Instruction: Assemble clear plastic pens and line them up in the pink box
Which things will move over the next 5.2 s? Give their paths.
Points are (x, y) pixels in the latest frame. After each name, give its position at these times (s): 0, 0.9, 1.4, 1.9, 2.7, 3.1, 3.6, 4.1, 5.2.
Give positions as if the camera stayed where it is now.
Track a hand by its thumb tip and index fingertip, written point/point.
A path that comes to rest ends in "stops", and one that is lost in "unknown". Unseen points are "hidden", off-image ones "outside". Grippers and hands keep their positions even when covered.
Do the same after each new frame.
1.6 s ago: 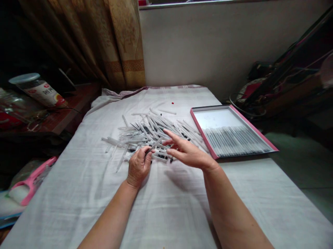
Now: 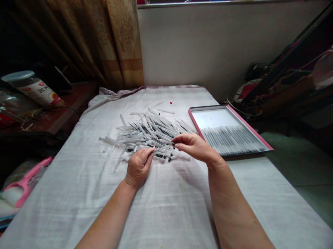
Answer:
clear plastic pen: (155, 149) (155, 150) (163, 155) (165, 154) (165, 154) (166, 155) (166, 155) (167, 153) (166, 156)
small black end plug: (173, 143) (170, 146) (176, 153) (177, 153) hidden hidden hidden hidden hidden
left hand: (152, 155)/(155, 150) (152, 155)/(156, 150) (157, 159)/(162, 154) (158, 159)/(162, 154) (158, 159)/(162, 155) (158, 159)/(162, 155) (158, 159)/(162, 155) (155, 156)/(156, 158) (158, 158)/(158, 156)
right hand: (175, 147)/(170, 145) (172, 147)/(167, 147) (176, 152)/(176, 159) (178, 154)/(176, 152) (179, 154)/(178, 160) (179, 154)/(178, 158) (178, 154)/(177, 157) (185, 150)/(183, 152) (183, 148)/(181, 151)

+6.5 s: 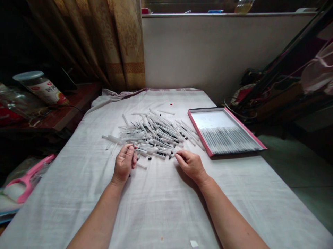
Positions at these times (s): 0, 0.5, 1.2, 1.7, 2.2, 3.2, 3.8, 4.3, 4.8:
clear plastic pen: (131, 159) (140, 161) (152, 163) (158, 165) (158, 167) (163, 168) (162, 163) (220, 135) (210, 143)
clear pen cap: hidden hidden (172, 160) (172, 160) (167, 163) (167, 165) (169, 157) hidden hidden
left hand: (134, 147)/(137, 149) (147, 159)/(148, 158) (154, 167)/(158, 160) (158, 170)/(163, 163) (159, 171)/(163, 165) (161, 172)/(163, 170) (159, 168)/(163, 163) (158, 168)/(162, 165) (158, 169)/(162, 167)
right hand: (177, 155)/(175, 157) (176, 156)/(175, 155) (173, 158)/(173, 155) (171, 157)/(174, 155) (167, 161)/(170, 159) (167, 165)/(164, 169) (168, 157)/(169, 158) (214, 117)/(213, 120) (204, 131)/(204, 131)

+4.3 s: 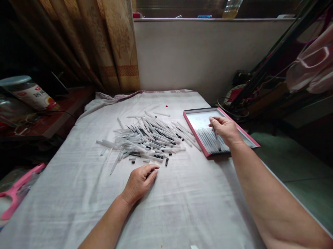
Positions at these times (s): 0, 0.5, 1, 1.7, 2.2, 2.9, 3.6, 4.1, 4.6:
clear plastic pen: (215, 135) (206, 143) hidden hidden hidden hidden hidden hidden hidden
black ink refill: hidden hidden hidden hidden hidden hidden (181, 149) (174, 154) (159, 161)
left hand: (156, 172)/(159, 169) (155, 172)/(159, 170) (156, 173)/(159, 171) (156, 173)/(159, 172) (154, 170)/(157, 161) (151, 168)/(153, 164) (149, 166)/(152, 161) (151, 168)/(154, 163) (153, 169)/(155, 163)
right hand: (208, 118)/(208, 120) (200, 131)/(199, 132) (203, 134)/(203, 135) (182, 152)/(180, 151) (168, 164)/(162, 163) (176, 152)/(175, 153) (197, 141)/(196, 143) (185, 147)/(184, 148) (168, 161)/(163, 155)

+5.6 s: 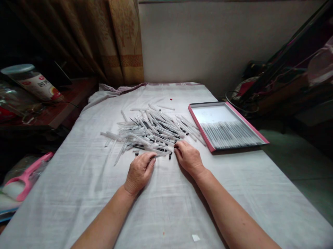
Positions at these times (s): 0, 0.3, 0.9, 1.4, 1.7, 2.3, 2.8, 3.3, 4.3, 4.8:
right hand: (176, 149)/(173, 148) (175, 152)/(172, 151) (172, 154)/(169, 151) (174, 153)/(174, 162) (174, 154)/(172, 157) (174, 154)/(174, 160) (174, 156)/(174, 160) (175, 156)/(173, 155) (174, 154)/(173, 159) (178, 150)/(176, 153)

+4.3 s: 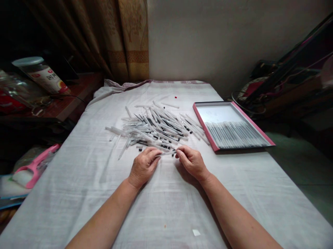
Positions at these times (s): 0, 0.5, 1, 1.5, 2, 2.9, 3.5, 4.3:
clear plastic pen: (165, 154) (167, 152) (165, 154) (164, 148) (162, 149) (167, 157) (167, 157) (218, 138)
clear pen cap: hidden hidden hidden (139, 144) (139, 144) (159, 157) (159, 156) hidden
left hand: (159, 157)/(163, 153) (158, 155)/(158, 157) (160, 157)/(159, 156) (137, 147)/(140, 144) (140, 147)/(141, 144) (159, 158)/(163, 155) (159, 156)/(162, 154) (158, 155)/(161, 152)
right hand: (177, 151)/(176, 156) (181, 147)/(179, 150) (177, 150)/(175, 147) (177, 152)/(175, 152) (177, 153)/(172, 151) (174, 160)/(170, 161) (172, 159)/(168, 161) (218, 131)/(217, 132)

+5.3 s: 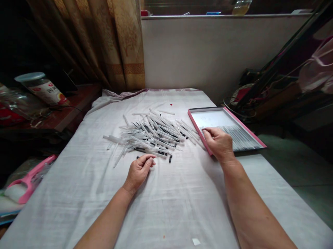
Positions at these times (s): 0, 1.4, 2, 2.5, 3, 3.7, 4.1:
black ink refill: hidden hidden hidden (185, 148) (179, 152) hidden hidden
left hand: (152, 159)/(155, 158) (156, 165)/(159, 158) (152, 161)/(155, 154) (152, 161)/(156, 155) (156, 165)/(159, 158) stops
right hand: (203, 132)/(200, 132) (179, 151)/(178, 149) (191, 147)/(190, 147) (203, 141)/(203, 143) (191, 145)/(190, 147) (178, 154)/(173, 149) (174, 157)/(172, 157)

